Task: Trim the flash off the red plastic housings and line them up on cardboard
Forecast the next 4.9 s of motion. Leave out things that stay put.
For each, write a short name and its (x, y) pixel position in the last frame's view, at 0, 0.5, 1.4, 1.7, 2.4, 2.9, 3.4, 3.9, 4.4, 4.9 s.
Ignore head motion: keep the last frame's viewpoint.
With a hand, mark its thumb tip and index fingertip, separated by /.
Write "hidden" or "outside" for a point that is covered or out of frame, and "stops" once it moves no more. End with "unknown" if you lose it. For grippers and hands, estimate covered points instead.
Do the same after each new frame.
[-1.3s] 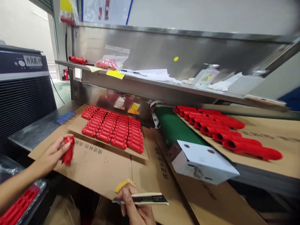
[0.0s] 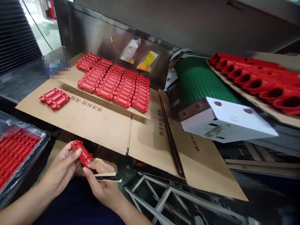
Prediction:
cream utility knife: (107, 178) (114, 192) (114, 190) (107, 198) (112, 199) (116, 192) (112, 201) (112, 204) (115, 197) (114, 195)
red plastic housing: (82, 153) (79, 149) (79, 151) (79, 153) (80, 159) (79, 161) (79, 161) (80, 162) (76, 153) (76, 154)
left hand: (82, 149)/(80, 143) (80, 143)/(79, 138) (80, 145)/(80, 138) (81, 146)/(81, 141) (84, 148)/(91, 146) (83, 149)/(89, 148) (83, 150)/(90, 148) (84, 151)/(90, 149) (77, 154)/(67, 145) (78, 155)/(67, 148)
right hand: (87, 169)/(86, 170) (91, 174)/(87, 164) (89, 174)/(85, 169) (89, 170)/(84, 165) (83, 185)/(77, 178) (84, 182)/(83, 178) (81, 186)/(77, 182) (82, 186)/(78, 185) (93, 173)/(90, 168) (93, 171)/(89, 165)

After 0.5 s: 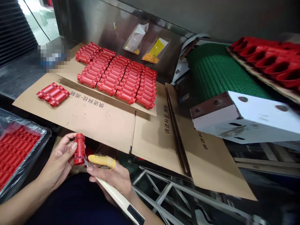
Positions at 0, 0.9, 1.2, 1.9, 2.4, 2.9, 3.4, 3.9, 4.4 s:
cream utility knife: (117, 196) (117, 195) (109, 202) (115, 204) (119, 197) (115, 207) (114, 210) (118, 202) (117, 201)
red plastic housing: (79, 149) (79, 151) (80, 153) (80, 159) (80, 161) (80, 161) (81, 161) (75, 153) (75, 155)
left hand: (80, 143)/(79, 136) (80, 144)/(80, 137) (81, 145)/(82, 140) (85, 148)/(92, 145) (84, 149)/(91, 147) (84, 149)/(91, 146) (85, 150)/(92, 148) (77, 154)/(66, 144) (78, 156)/(67, 148)
right hand: (92, 175)/(87, 167) (90, 177)/(85, 171) (90, 171)/(84, 167) (84, 187)/(77, 182) (85, 184)/(83, 181) (82, 190)/(76, 186) (82, 190)/(78, 188) (94, 175)/(91, 170) (94, 173)/(90, 168)

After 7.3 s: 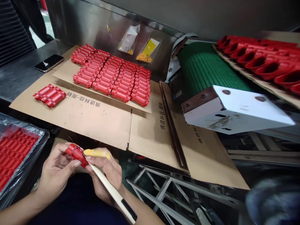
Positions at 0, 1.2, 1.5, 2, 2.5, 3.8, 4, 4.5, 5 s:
cream utility knife: (112, 189) (115, 152) (116, 183) (117, 191) (117, 190) (111, 196) (110, 196) (126, 181) (126, 179)
red plastic housing: (77, 155) (76, 165) (71, 151) (70, 153) (70, 156) (71, 159) (72, 159) (75, 154) (76, 151)
left hand: (81, 158)/(76, 155) (72, 150)/(89, 146) (76, 154)/(74, 144) (75, 155)/(75, 146) (77, 157)/(74, 149) (81, 161)/(75, 153) (81, 161)/(75, 153) (81, 158)/(79, 148) (81, 155)/(79, 145)
right hand: (89, 167)/(84, 162) (91, 151)/(92, 156) (97, 161)/(91, 154) (92, 167)/(87, 159) (92, 166)/(89, 163) (93, 166)/(88, 157) (93, 166)/(86, 159) (102, 164)/(100, 155) (103, 161)/(100, 153)

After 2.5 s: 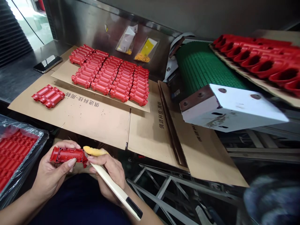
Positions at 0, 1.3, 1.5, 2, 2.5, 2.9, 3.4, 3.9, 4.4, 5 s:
cream utility knife: (116, 188) (110, 194) (109, 195) (125, 180) (125, 178) (128, 188) (123, 192) (132, 194) (129, 173) (125, 164)
red plastic housing: (55, 99) (55, 99) (55, 99) (55, 99) (55, 99) (55, 99) (55, 99) (55, 99) (55, 99) (64, 98)
red plastic housing: (68, 156) (70, 159) (71, 159) (74, 154) (74, 151) (84, 146) (84, 147) (81, 145) (68, 108) (68, 103)
row of red plastic housings: (46, 94) (46, 94) (46, 94) (46, 94) (46, 94) (46, 94) (46, 94) (46, 94) (46, 94) (54, 92)
left hand: (76, 157)/(73, 149) (80, 161)/(74, 153) (80, 160)/(74, 153) (80, 158)/(78, 148) (80, 154)/(78, 145) (81, 141)/(85, 129) (82, 143)/(89, 133) (81, 143)/(86, 134) (70, 111)/(65, 107) (70, 109)/(65, 91)
right hand: (91, 165)/(88, 162) (92, 166)/(87, 156) (92, 166)/(85, 159) (101, 163)/(99, 155) (102, 160)/(99, 153) (100, 169)/(96, 162) (94, 172)/(90, 167) (110, 167)/(104, 164) (110, 158)/(109, 152) (108, 151)/(106, 146)

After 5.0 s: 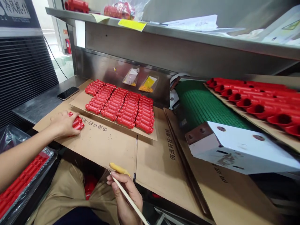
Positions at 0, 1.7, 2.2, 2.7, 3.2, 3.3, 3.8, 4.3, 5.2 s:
cream utility knife: (130, 200) hidden (143, 198) (149, 210) (128, 205) (130, 205) (130, 201) (126, 217) outside
red plastic housing: (76, 122) hidden hidden hidden (54, 109) stops
red plastic housing: (79, 126) (56, 110) stops
red plastic housing: (91, 92) (91, 92) (90, 90) (78, 91) (88, 186) (92, 184) (96, 180) (90, 179) (81, 176)
row of red plastic housings: (70, 117) hidden hidden (45, 103) stops
left hand: (80, 131)/(77, 115) (76, 92)/(71, 87) (88, 95)/(89, 89) (80, 95)/(78, 94) (88, 194)/(88, 184) (87, 186)/(85, 180) (88, 168)/(81, 181) (91, 168)/(84, 169) (81, 169)/(81, 160)

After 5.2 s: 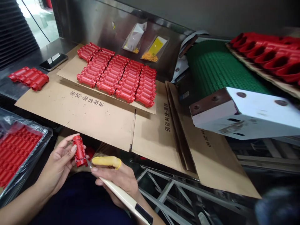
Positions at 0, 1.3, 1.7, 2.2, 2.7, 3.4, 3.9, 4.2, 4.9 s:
cream utility knife: (123, 196) (115, 198) (115, 203) (112, 205) (113, 204) (115, 201) (129, 199) (127, 180) (127, 157)
red plastic housing: (80, 151) (76, 148) (80, 158) (81, 158) (82, 158) (82, 159) (80, 156) (84, 155) (82, 166)
left hand: (79, 144)/(79, 135) (75, 141)/(76, 134) (84, 146)/(92, 143) (84, 147)/(91, 143) (85, 147)/(91, 143) (86, 147)/(92, 145) (84, 145)/(91, 142) (85, 145)/(88, 139) (85, 152)/(86, 145)
right hand: (97, 178)/(91, 167) (89, 179)/(84, 170) (83, 190)/(76, 181) (82, 191)/(77, 176) (82, 189)/(76, 177) (84, 186)/(77, 185) (94, 198)/(90, 191) (105, 163)/(102, 157) (101, 151)/(98, 151)

